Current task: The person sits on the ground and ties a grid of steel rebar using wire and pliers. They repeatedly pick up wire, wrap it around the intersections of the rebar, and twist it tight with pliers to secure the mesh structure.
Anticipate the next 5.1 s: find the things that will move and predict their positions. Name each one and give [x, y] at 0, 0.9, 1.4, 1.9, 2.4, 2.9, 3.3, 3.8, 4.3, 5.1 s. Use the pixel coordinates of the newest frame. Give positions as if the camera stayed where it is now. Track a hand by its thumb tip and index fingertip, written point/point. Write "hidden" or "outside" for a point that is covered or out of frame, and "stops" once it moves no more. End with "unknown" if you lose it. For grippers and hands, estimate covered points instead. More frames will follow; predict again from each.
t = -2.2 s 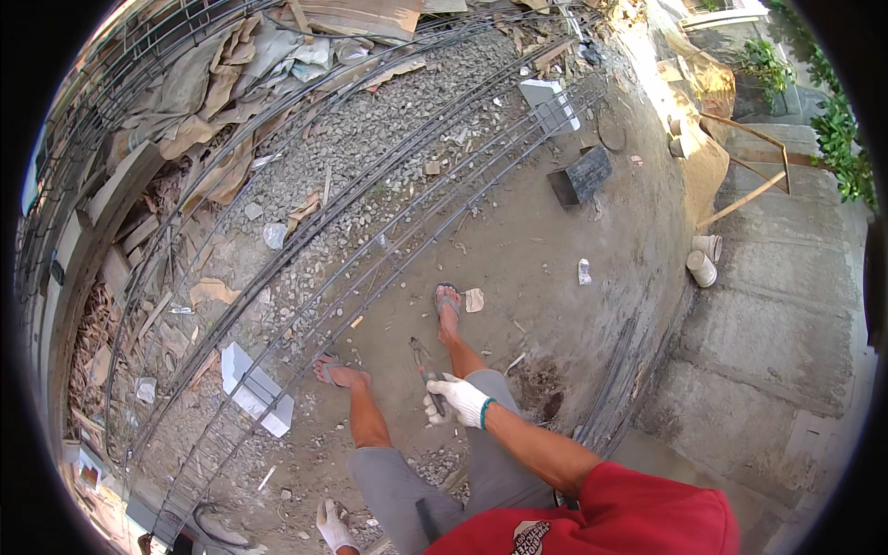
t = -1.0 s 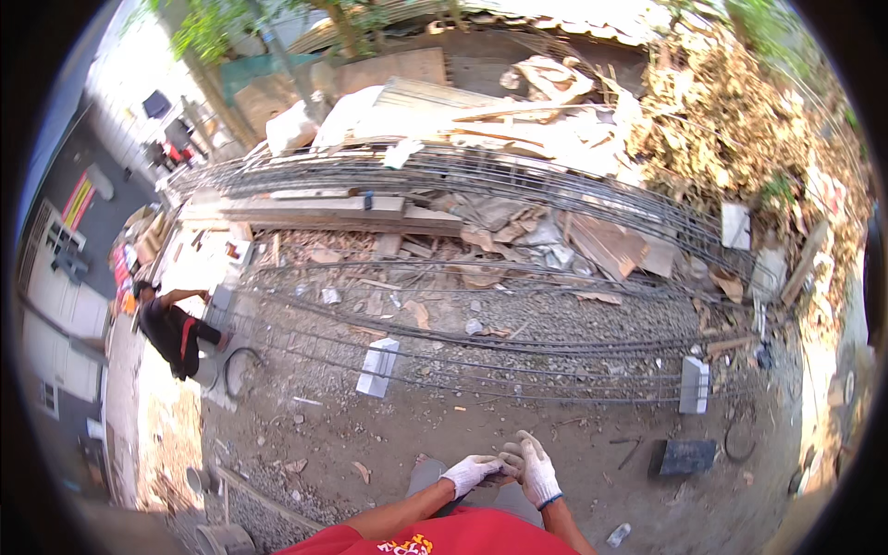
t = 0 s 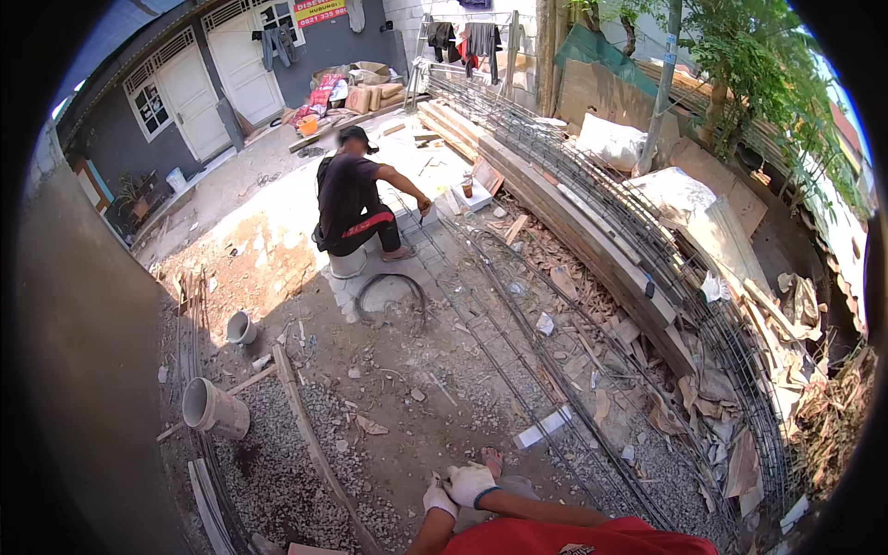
white work glove with teal cuff: hidden hidden hidden hidden hidden [263, 174] [276, 143] [280, 149] [277, 148] [282, 130]
left hand: [423, 482]/[438, 478] [295, 363]/[303, 359] [258, 340]/[264, 346] [239, 270]/[247, 269] [234, 250]/[241, 250] [248, 182]/[253, 190] [269, 153]/[276, 150] [267, 151]/[274, 150] [281, 145]/[279, 148] [276, 132]/[279, 133]
right hand: [439, 487]/[450, 482] [286, 342]/[292, 360] [242, 325]/[252, 336] [239, 255]/[241, 256] [228, 235]/[229, 239] [255, 177]/[253, 180] [265, 139]/[266, 144] [289, 111]/[290, 117] [321, 116]/[323, 122] [320, 102]/[324, 105]

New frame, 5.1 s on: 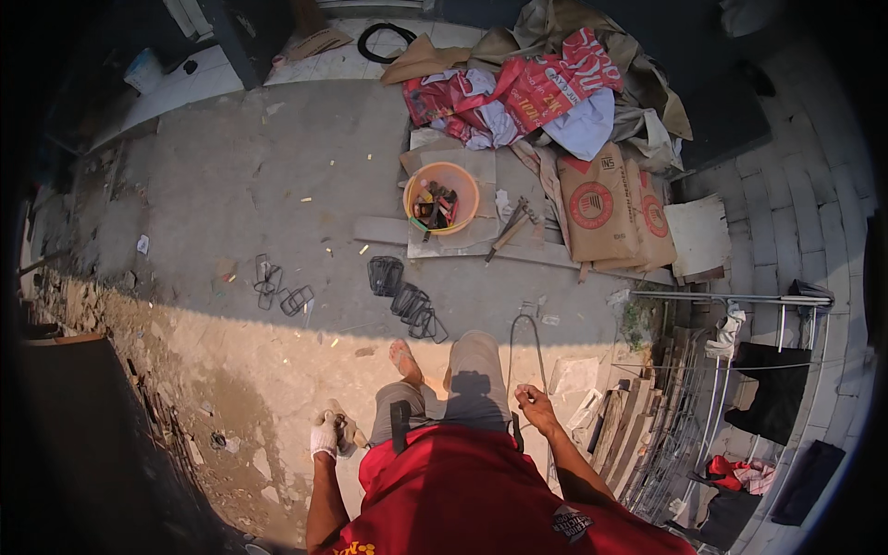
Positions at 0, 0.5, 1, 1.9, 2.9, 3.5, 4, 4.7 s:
white work glove with teal cuff: [348, 432] [420, 500] [479, 468] [466, 443] [474, 444] [499, 464] [508, 447] [515, 454]
left hand: [329, 414]/[336, 415] [403, 489]/[402, 489] [468, 463]/[467, 465] [452, 435]/[456, 441] [474, 452]/[466, 446] [482, 477]/[480, 472] [485, 455]/[491, 450] [487, 450]/[495, 448]
right hand: [516, 392]/[518, 388] [438, 245]/[436, 236] [423, 223]/[427, 217] [420, 221]/[424, 228] [557, 291]/[552, 289] [416, 314]/[415, 310] [442, 293]/[447, 290] [485, 220]/[493, 218]

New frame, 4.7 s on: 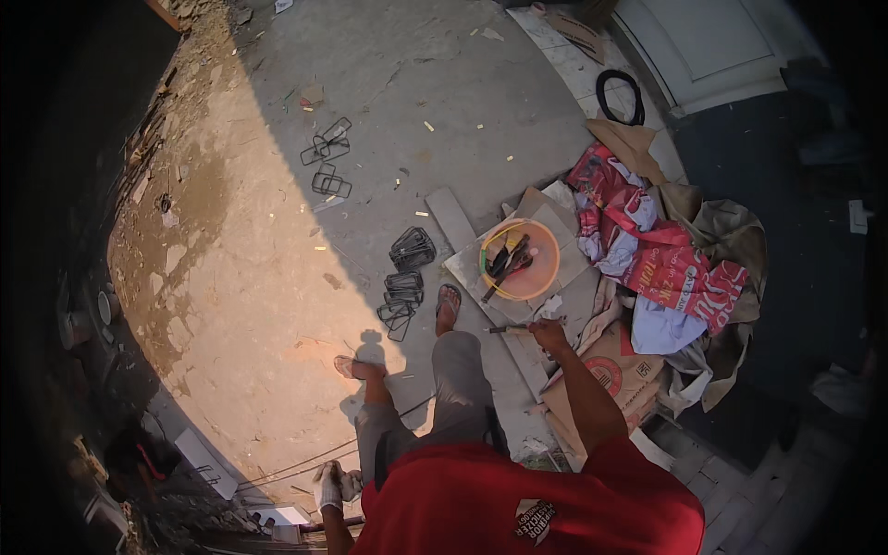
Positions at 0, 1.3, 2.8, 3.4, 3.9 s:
small black case: hidden hidden [141, 452] [154, 506] [154, 548]
white work glove with teal cuff: [348, 484] [383, 452] [182, 482] [164, 503] [150, 546]
yellow hacksaw with green handle: [495, 262] [517, 284] hidden hidden hidden
left hand: [333, 460]/[339, 465] [367, 436]/[370, 438] [166, 473]/[164, 466] [155, 504]/[158, 498] outside/[155, 541]
right hand: [528, 320]/[533, 325] [506, 279]/[505, 271] [133, 447]/[143, 443] [152, 509]/[150, 508] [143, 537]/[143, 543]

